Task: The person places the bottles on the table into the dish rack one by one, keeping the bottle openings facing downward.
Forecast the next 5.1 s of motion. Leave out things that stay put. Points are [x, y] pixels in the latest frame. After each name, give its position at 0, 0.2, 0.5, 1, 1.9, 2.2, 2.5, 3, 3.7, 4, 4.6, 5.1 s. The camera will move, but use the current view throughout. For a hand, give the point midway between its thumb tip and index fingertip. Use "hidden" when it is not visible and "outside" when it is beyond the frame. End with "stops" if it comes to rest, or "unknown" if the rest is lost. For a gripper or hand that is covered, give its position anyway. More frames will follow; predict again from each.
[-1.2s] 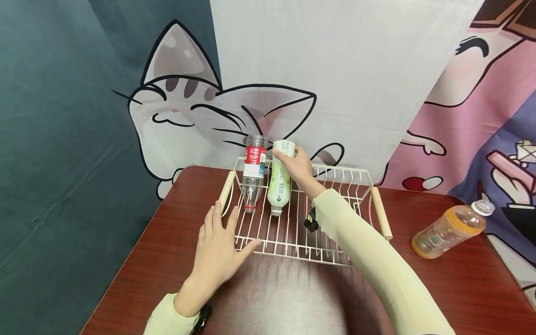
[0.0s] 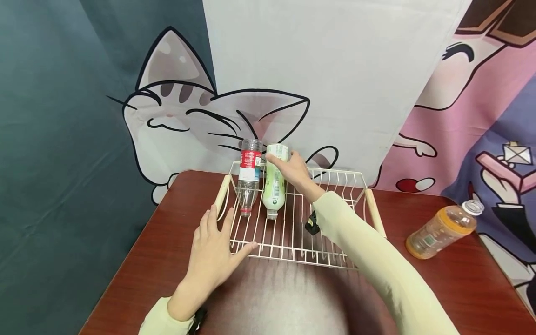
right hand: [281, 152] [284, 153] [293, 158] [318, 181] [390, 225] [411, 240] [422, 247] [437, 251] [453, 246] [450, 239] [437, 236] [436, 236]

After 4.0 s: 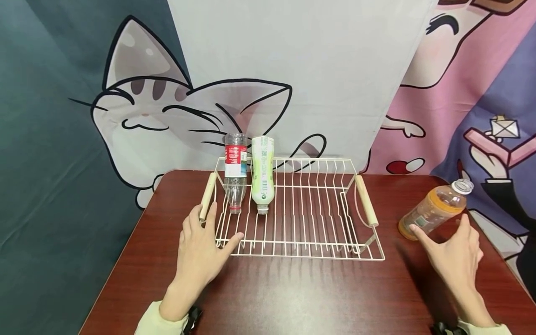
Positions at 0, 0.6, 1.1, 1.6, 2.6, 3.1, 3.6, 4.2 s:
clear bottle with orange label: [433, 211] [433, 211] [432, 212] [432, 213] [444, 219] [436, 225] [430, 230] [409, 237]
left hand: [226, 219] [226, 218] [226, 219] [226, 219] [226, 218] [226, 218] [226, 217] [255, 226]
right hand: [442, 222] [429, 219] [428, 219] [428, 220] [449, 222] [449, 223] [443, 228] [417, 238]

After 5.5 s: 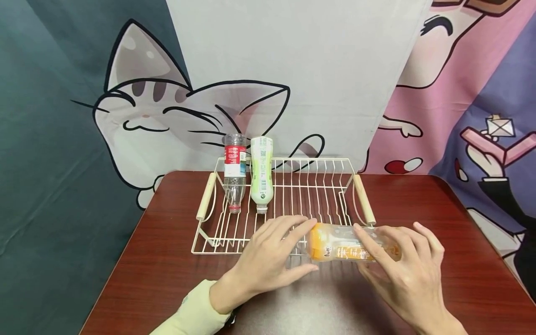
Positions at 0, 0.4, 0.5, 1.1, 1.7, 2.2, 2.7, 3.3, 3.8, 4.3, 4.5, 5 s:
clear bottle with orange label: [347, 243] [344, 246] [344, 247] [343, 237] [341, 225] [342, 227] [343, 225] [348, 211] [357, 182] [345, 173] [341, 168] [319, 160]
left hand: [317, 247] [319, 249] [319, 249] [309, 242] [304, 234] [306, 238] [306, 241] [276, 235] [248, 224] [235, 218] stops
right hand: [361, 245] [357, 247] [356, 248] [374, 237] [372, 224] [367, 224] [365, 213] [367, 193] [371, 164] [355, 150] [350, 145] [324, 135]

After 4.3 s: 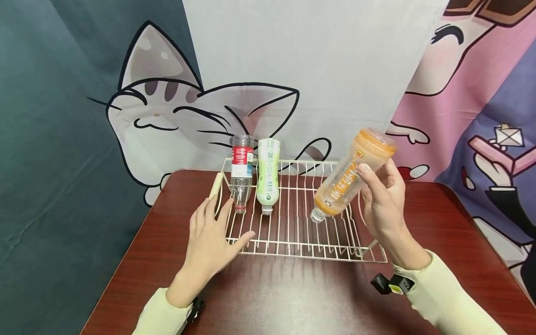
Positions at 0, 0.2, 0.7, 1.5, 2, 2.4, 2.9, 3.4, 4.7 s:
clear bottle with orange label: [353, 177] [348, 172] [327, 163] [300, 166] [296, 173] stops
right hand: [364, 155] [358, 149] [332, 138] [301, 143] [298, 152] stops

